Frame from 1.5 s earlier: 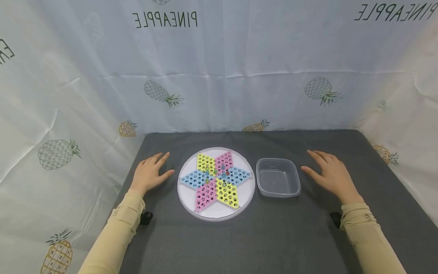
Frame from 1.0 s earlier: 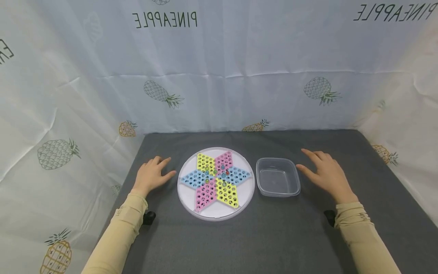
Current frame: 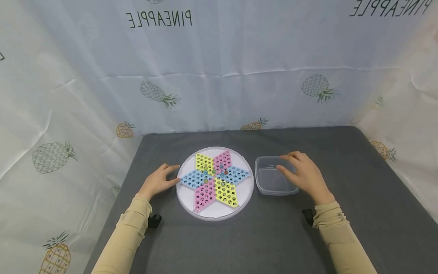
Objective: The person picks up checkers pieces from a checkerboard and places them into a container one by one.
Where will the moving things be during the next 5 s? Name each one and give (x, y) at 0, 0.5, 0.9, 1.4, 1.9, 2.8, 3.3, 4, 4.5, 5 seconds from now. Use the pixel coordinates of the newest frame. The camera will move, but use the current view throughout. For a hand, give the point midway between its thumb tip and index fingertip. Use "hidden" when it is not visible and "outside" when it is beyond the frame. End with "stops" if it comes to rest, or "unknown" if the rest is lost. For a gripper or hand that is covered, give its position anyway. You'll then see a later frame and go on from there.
right hand: (281, 165) (271, 167) (264, 169) (255, 171) (249, 175) (235, 185) (229, 186) (225, 185) stops

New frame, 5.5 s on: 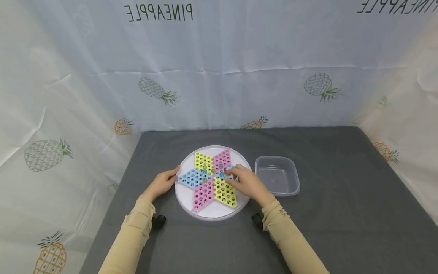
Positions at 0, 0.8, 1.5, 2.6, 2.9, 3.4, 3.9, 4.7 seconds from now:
light blue glass marble: (227, 178) (251, 170) (264, 172) hidden hidden (282, 182) stops
right hand: (225, 180) (251, 172) (265, 172) (260, 171) (254, 170) (236, 171) (221, 172) (224, 173)

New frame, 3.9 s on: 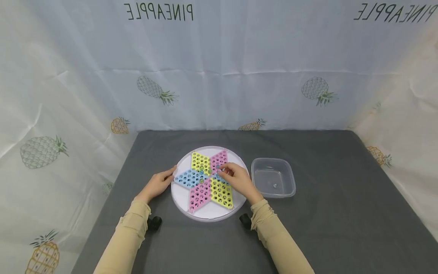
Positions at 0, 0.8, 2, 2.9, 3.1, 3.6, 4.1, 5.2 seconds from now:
red glass marble: (222, 172) (222, 172) (221, 171) (243, 166) (250, 167) (259, 169) (260, 169) hidden
right hand: (218, 173) (221, 173) (220, 173) (242, 169) (250, 168) (259, 168) (260, 168) (247, 168)

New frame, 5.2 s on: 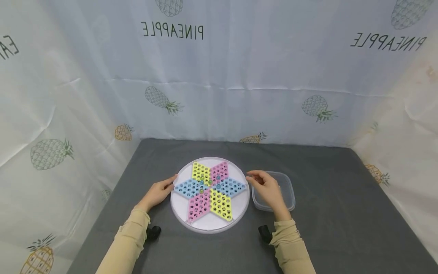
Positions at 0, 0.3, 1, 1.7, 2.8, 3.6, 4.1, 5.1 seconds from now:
teal glass marble: (218, 186) (218, 186) (218, 186) (219, 185) (219, 185) (225, 180) (239, 178) (258, 181)
right hand: (247, 178) (237, 180) (220, 183) (217, 186) (217, 187) (222, 183) (238, 181) (258, 181)

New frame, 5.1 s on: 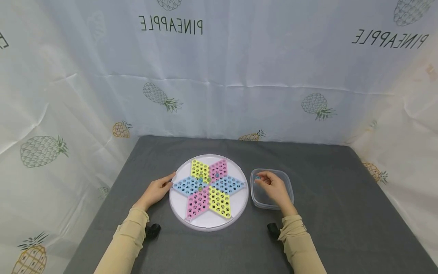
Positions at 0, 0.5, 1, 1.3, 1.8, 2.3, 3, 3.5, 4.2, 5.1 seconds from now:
teal glass marble: (257, 180) (256, 190) hidden hidden hidden hidden hidden hidden hidden hidden
right hand: (257, 179) (257, 179) (258, 177) (258, 176) (256, 174) (243, 170) (220, 168) (216, 168) (216, 173) (215, 176)

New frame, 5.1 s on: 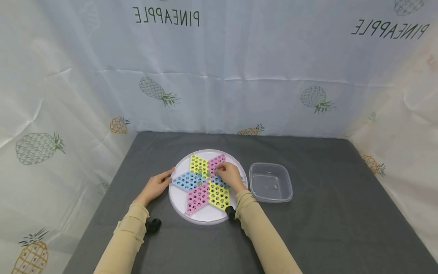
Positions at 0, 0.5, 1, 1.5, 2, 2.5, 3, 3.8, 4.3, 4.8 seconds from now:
blue glass marble: (216, 170) (215, 167) (217, 163) (232, 166) (246, 168) (256, 171) (255, 172) (257, 171) (254, 186) hidden
right hand: (215, 171) (214, 168) (217, 165) (232, 168) (246, 168) (257, 170) (256, 172) (257, 172) (256, 169) (241, 167)

